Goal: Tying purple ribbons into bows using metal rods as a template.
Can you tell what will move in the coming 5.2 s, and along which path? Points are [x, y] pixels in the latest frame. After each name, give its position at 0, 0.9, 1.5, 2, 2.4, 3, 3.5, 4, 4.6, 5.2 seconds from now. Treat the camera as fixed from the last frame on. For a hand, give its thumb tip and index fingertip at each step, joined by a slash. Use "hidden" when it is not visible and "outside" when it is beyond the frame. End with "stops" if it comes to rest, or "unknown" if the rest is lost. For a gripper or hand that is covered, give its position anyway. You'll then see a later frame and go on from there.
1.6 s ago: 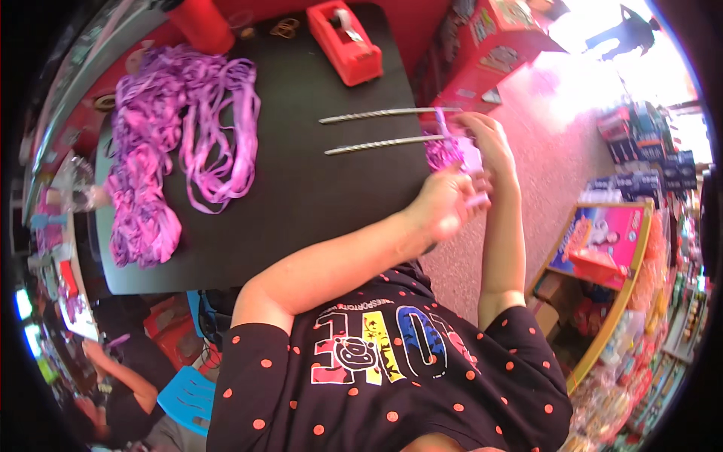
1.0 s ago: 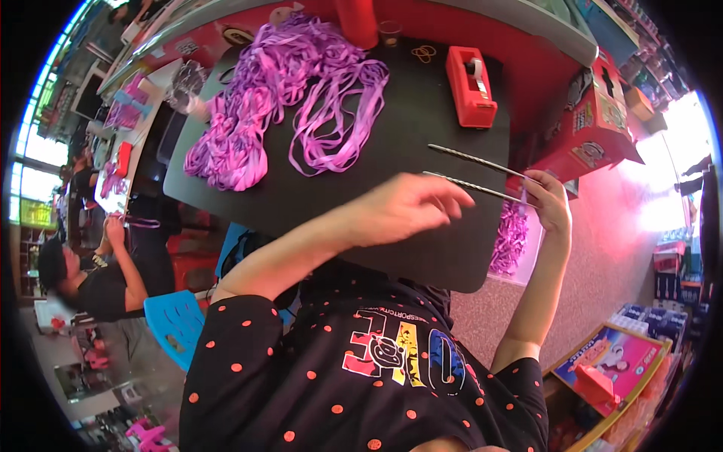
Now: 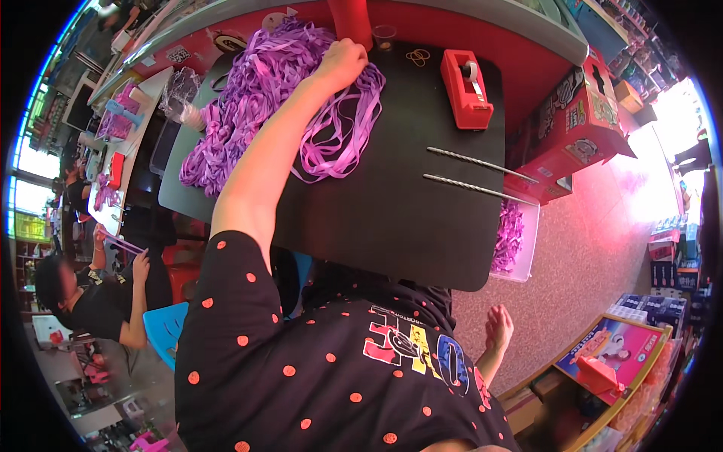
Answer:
purple ribbon strip: hidden [564, 280] [514, 189] [513, 185] [509, 188] [511, 186] [498, 197] [488, 210] [483, 216] [487, 209]
left hand: [366, 62]/[364, 60] [566, 259]/[563, 255] [526, 170]/[525, 167] [517, 176]/[516, 173] [517, 178]/[515, 175] [516, 181]/[520, 176] [515, 183]/[517, 180] [517, 184]/[518, 180] stops
right hand: [502, 308]/[500, 303] [565, 276]/[561, 271] [529, 189]/[522, 189] [517, 189]/[511, 187] [518, 192]/[513, 188] [509, 184]/[511, 180] [492, 193]/[494, 190] [466, 229]/[464, 227] [462, 247]/[461, 247] [468, 242]/[468, 245]

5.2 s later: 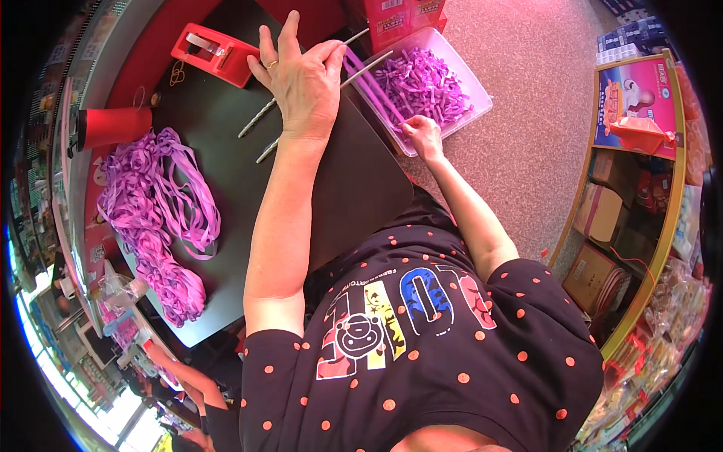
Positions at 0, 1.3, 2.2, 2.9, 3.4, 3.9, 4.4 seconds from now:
purple ribbon strip: [374, 90] [406, 121] [426, 130] [317, 10] [390, 52] [394, 90] [375, 77]
left hand: [348, 49]/[342, 44] [340, 43]/[339, 42] [338, 40]/[338, 41] [338, 56]/[344, 46] [347, 57]/[357, 40] [336, 55]/[345, 41] [336, 56]/[344, 41]
right hand: [402, 124]/[405, 125] [450, 208]/[453, 203] [503, 244]/[509, 235] outside [370, 50]/[358, 44] [473, 138]/[453, 119] [492, 88]/[427, 46]

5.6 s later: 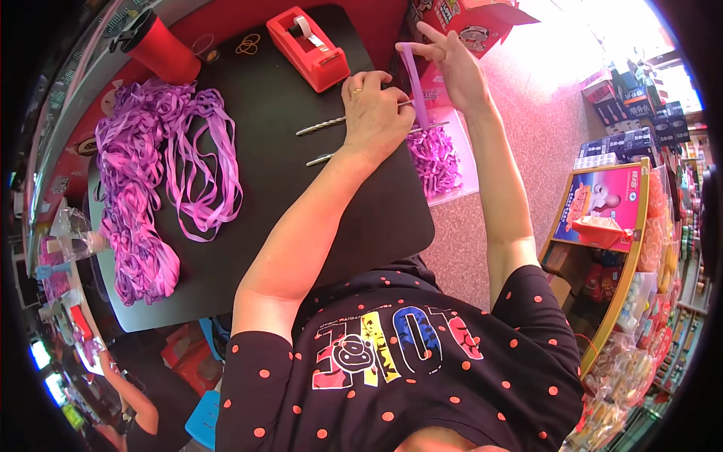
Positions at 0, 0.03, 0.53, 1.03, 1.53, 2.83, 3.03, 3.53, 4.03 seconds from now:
purple ribbon strip: [416, 88] [416, 89] [437, 149] [432, 156] [440, 143] [419, 118] stops
left hand: [402, 108]/[403, 100] [403, 106]/[403, 99] [410, 102]/[407, 99] [406, 99]/[406, 97] [407, 98]/[405, 96] [396, 108]/[401, 102] [397, 104]/[401, 98] [442, 146]/[452, 149] [412, 123]/[444, 124]
right hand: [452, 34]/[423, 25] [455, 32]/[424, 24] [515, 193]/[483, 163] [467, 226]/[463, 199] [507, 192]/[495, 151] [444, 139]/[429, 125] [450, 141]/[433, 126] [449, 110]/[435, 103] [449, 116]/[437, 109]

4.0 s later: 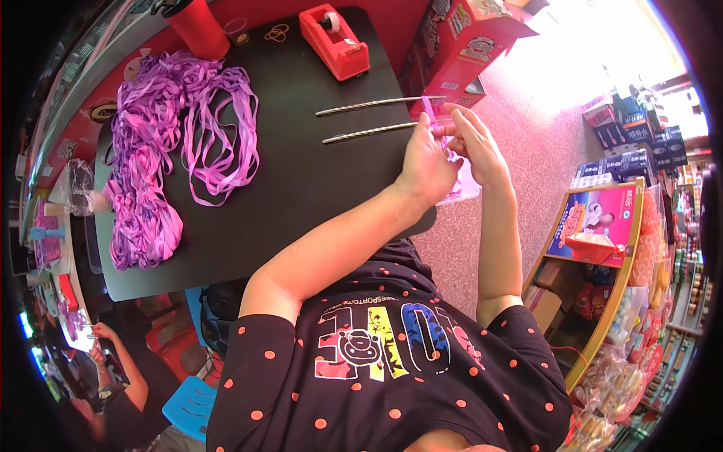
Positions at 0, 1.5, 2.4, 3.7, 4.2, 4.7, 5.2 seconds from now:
piece of clear tape: hidden [356, 23] [367, 57] [457, 140] [445, 104] [427, 111] hidden
left hand: [421, 118]/[451, 121] [438, 121]/[449, 123] [433, 120]/[452, 115] [454, 138]/[438, 119] [457, 142]/[431, 123] [456, 141]/[438, 123] [457, 143]/[438, 121]
right hand: [455, 113]/[444, 109] [363, 19]/[362, 25] [370, 58]/[375, 60] [468, 147]/[461, 142] [457, 104]/[453, 106] [431, 108]/[437, 113] [430, 116]/[438, 114]

